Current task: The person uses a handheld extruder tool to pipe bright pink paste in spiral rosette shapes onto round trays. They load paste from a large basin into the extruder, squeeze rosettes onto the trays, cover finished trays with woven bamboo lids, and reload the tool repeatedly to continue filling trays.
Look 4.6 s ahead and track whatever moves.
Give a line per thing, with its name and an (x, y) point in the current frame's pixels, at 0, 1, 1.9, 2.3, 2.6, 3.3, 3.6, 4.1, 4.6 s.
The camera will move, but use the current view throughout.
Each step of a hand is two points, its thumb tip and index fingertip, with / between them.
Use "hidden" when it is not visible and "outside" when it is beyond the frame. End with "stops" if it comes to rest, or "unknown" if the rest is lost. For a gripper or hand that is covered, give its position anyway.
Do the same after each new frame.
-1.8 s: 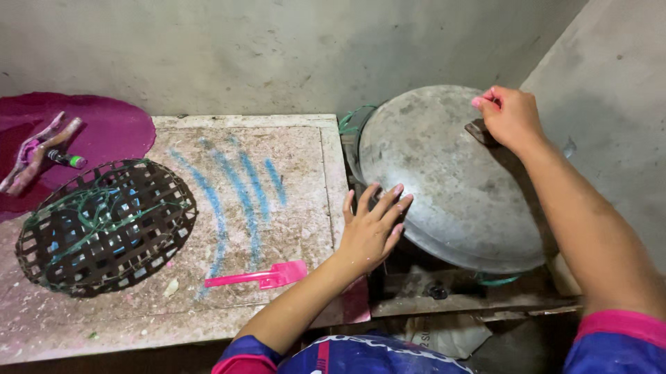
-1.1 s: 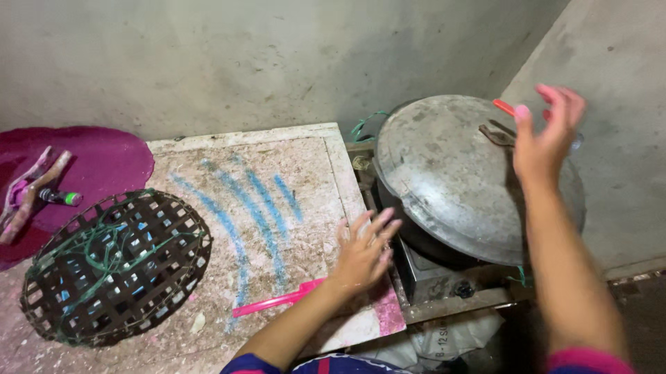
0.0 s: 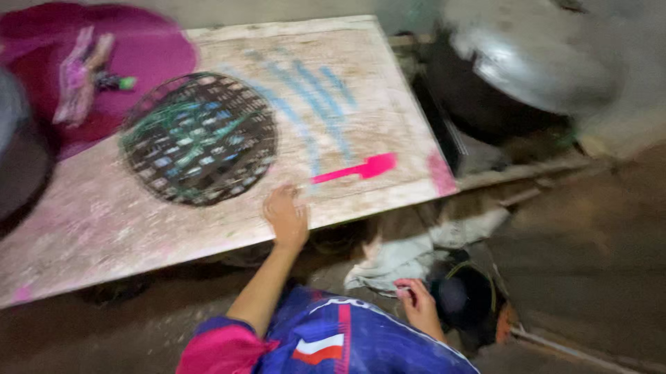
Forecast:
wooden handheld paste extruder: (83, 78) (83, 78) (200, 66) (321, 142) (312, 120) (238, 129) (185, 131) (168, 128) (169, 121)
round pink mesh liner: (135, 57) (135, 57) (138, 68) (132, 55) (190, 86) (199, 130) (208, 121) stops
left hand: (305, 207)/(294, 188) (104, 240)/(110, 221) (153, 110)/(154, 99) (129, 48)/(128, 47) (200, 120)/(201, 117) (142, 114)/(174, 102) (104, 94)/(133, 104) (108, 109)/(128, 121) (109, 106)/(128, 116)
right hand: (398, 290)/(394, 282) (149, 148)/(161, 120) (221, 137)/(225, 129) (324, 198)/(318, 180) (326, 169)/(312, 157) (285, 156)/(273, 182) (254, 148)/(260, 183) (207, 136)/(234, 159) (212, 132)/(238, 148)

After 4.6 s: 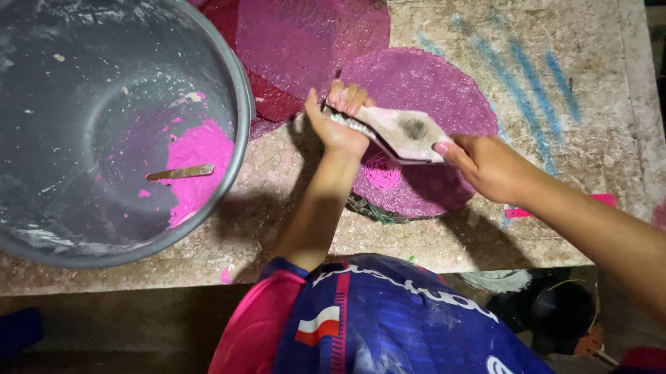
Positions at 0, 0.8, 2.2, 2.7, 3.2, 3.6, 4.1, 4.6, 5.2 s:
wooden handheld paste extruder: (404, 135) (404, 121) (41, 168) outside outside (99, 161) (50, 149) (105, 143) (25, 140)
flat wooden scooping stick: (181, 172) (181, 172) (233, 136) (243, 133) (221, 182) (168, 177) (82, 169) (77, 158) (70, 144)
left hand: (310, 85)/(333, 103) (369, 168)/(360, 133) (103, 196)/(98, 182) (74, 188)/(57, 184) (69, 174)/(27, 154) (144, 174)/(131, 136) (95, 168)/(80, 130) (146, 168)/(134, 132) (77, 158)/(70, 121)
right hand: (439, 148)/(448, 162) (443, 163)/(438, 151) (232, 161)/(235, 158) (268, 187)/(269, 184) (219, 189)/(203, 181) (140, 183)/(135, 172) (93, 179)/(87, 167) (90, 178)/(76, 165) (105, 151)/(106, 139)

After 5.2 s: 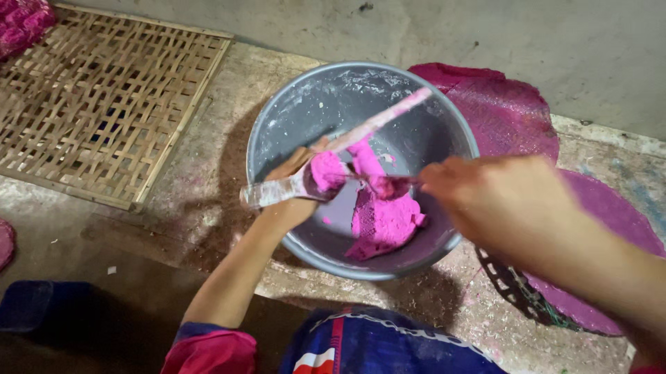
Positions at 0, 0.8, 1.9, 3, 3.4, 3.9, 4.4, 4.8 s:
wooden handheld paste extruder: (331, 166) (347, 169) (297, 110) (572, 302) (625, 266) (631, 279) (614, 278) (576, 257)
round pink mesh liner: (604, 234) (604, 234) (604, 234) (604, 234) (573, 246) (590, 253) stops
flat wooden scooping stick: (390, 182) (361, 180) (374, 196) (402, 214) stops
left hand: (334, 186)/(334, 158) (337, 183)/(338, 136) (306, 141)/(287, 112) (563, 330)/(564, 304) (509, 232)/(514, 203) (505, 236)/(490, 204) (551, 208)/(579, 195) (501, 179)/(522, 182)
right hand: (435, 197)/(432, 188) (396, 195)/(391, 184) (394, 203)/(386, 187) (624, 347)/(637, 289) outside/(612, 304) outside/(609, 311) outside/(624, 341) (631, 292)/(595, 308)

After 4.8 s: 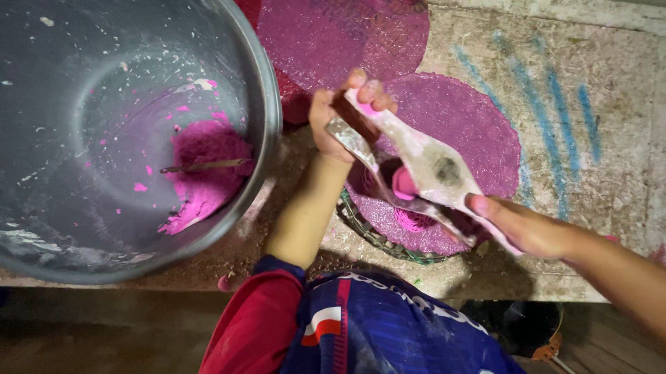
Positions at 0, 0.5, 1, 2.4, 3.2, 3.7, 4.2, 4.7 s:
wooden handheld paste extruder: (427, 171) (430, 163) (429, 143) (414, 93) (424, 80) (449, 125) (466, 83) (472, 70)
left hand: (328, 90)/(352, 89) (328, 78)/(352, 84) (340, 101)/(355, 118) (324, 24)/(349, 24) (362, 76)/(380, 84) (349, 25)/(405, 30) (381, 1)/(406, 17) outside/(415, 1)
right hand: (482, 198)/(461, 212) (475, 190)/(462, 219) (476, 172)/(454, 183) (462, 118)/(454, 148) (470, 105)/(456, 124) (497, 136)/(466, 165) (507, 103)/(496, 139) (513, 92)/(502, 120)

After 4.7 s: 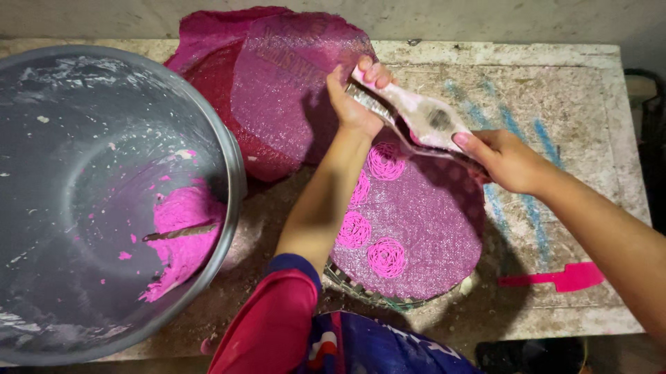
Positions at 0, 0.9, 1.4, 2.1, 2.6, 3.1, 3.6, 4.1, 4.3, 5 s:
wooden handheld paste extruder: (421, 122) (415, 181) (412, 185) (416, 159) (435, 140) (303, 359) (133, 371) (95, 245) (65, 213) (31, 247)
left hand: (337, 62)/(361, 71) (336, 113)/(367, 117) (320, 115)/(347, 138) (339, 111)/(359, 118) (372, 173)/(369, 146) (335, 356)/(363, 307) (110, 347)/(120, 309) (151, 260)/(165, 246) (102, 245)/(82, 230) (63, 249)/(7, 224)
right hand: (462, 138)/(461, 161) (470, 187)/(454, 220) (449, 198)/(449, 213) (456, 184)/(461, 196) (464, 176)/(465, 183) (379, 372)/(368, 274) outside/(249, 366) (105, 224)/(46, 211) (77, 278)/(33, 243) (8, 286)/outside

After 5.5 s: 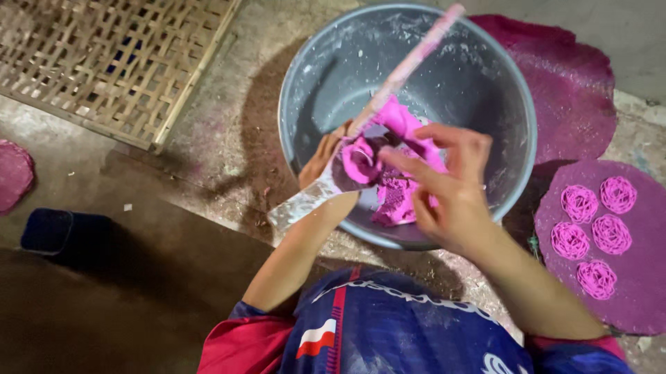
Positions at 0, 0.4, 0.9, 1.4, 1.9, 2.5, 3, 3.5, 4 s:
wooden handheld paste extruder: (359, 151) (346, 162) (351, 164) (351, 147) (383, 163) (348, 123) (355, 136) (343, 131) (348, 127)
flat wooden scooping stick: (444, 177) (429, 170) (435, 193) (464, 181) (415, 181) (420, 140) (406, 157) (407, 142) (392, 148)
left hand: (364, 159)/(352, 127) (358, 163)/(339, 131) (361, 165)/(341, 134) (361, 166)/(348, 118) (381, 187)/(380, 156) (357, 155)/(350, 124) (365, 163)/(363, 129) (350, 146)/(347, 100) (354, 144)/(351, 105)
right hand: (426, 187)/(398, 166) (441, 183)/(434, 174) (451, 214)/(449, 212) (499, 188)/(475, 176) (451, 200)/(437, 186) (499, 168)/(488, 159) (468, 176)/(449, 162) (477, 175)/(468, 163) (441, 170)/(423, 150)

